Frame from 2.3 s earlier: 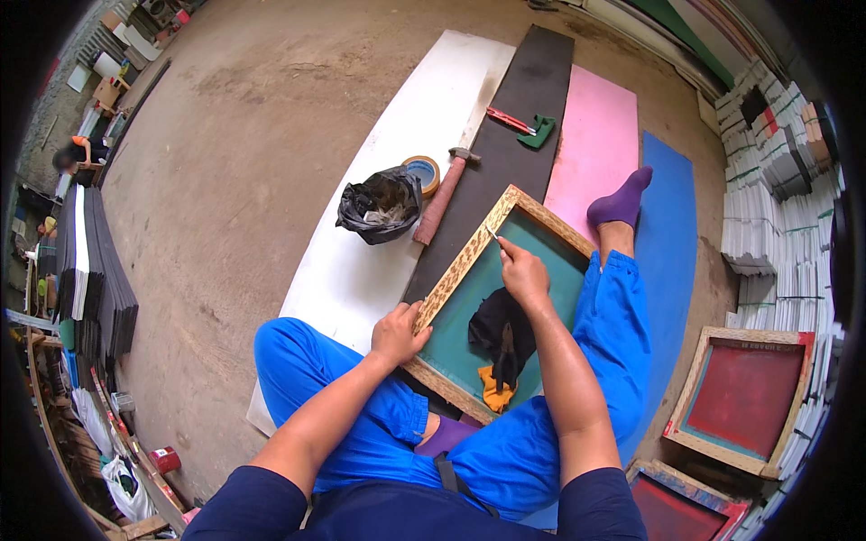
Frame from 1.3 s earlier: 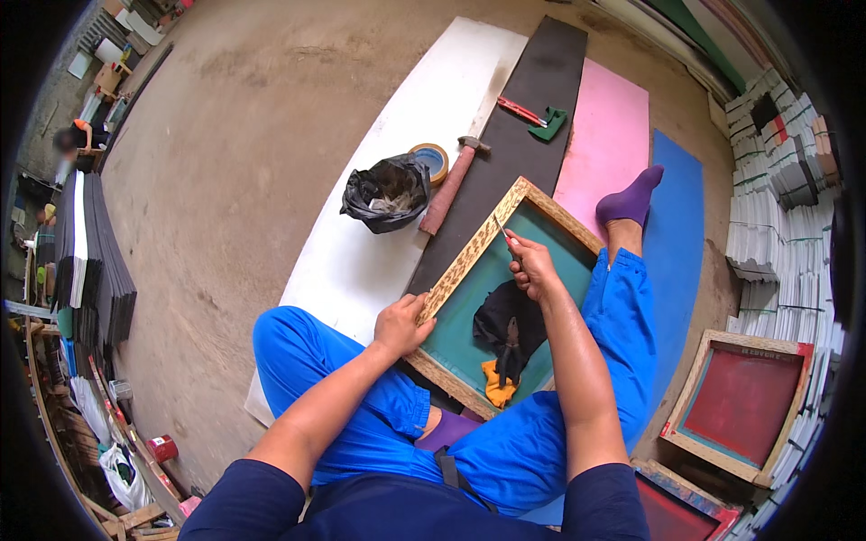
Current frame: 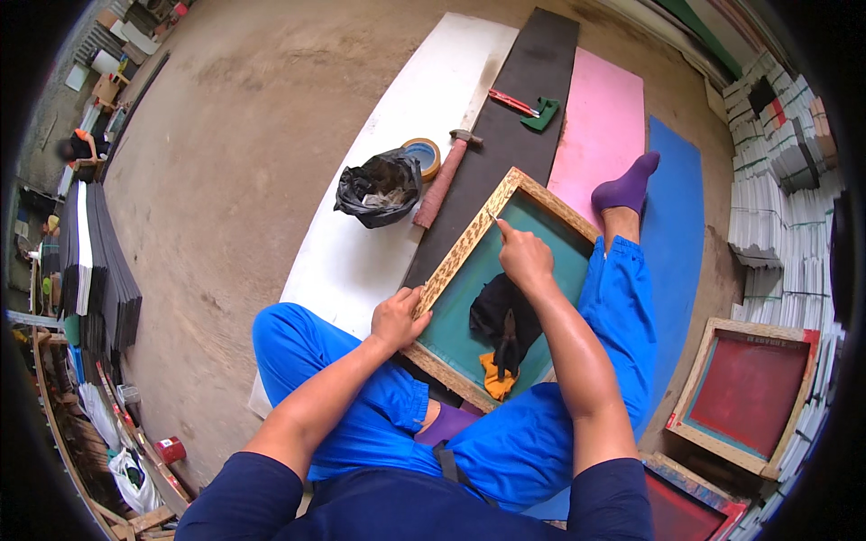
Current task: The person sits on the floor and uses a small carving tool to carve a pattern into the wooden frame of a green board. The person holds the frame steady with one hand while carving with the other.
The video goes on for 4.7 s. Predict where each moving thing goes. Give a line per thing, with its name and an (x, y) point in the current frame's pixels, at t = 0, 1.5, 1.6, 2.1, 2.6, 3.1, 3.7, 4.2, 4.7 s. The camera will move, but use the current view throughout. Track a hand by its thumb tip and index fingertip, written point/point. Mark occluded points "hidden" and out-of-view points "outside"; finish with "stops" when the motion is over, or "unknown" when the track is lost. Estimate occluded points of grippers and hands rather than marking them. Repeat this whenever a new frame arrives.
right hand: (506, 239)/(501, 221) (509, 233)/(504, 220) (509, 232)/(502, 222) (512, 236)/(509, 223) (506, 244)/(503, 231) (505, 251)/(503, 239) (504, 239)/(499, 230) (506, 247)/(504, 232) (504, 250)/(503, 236)

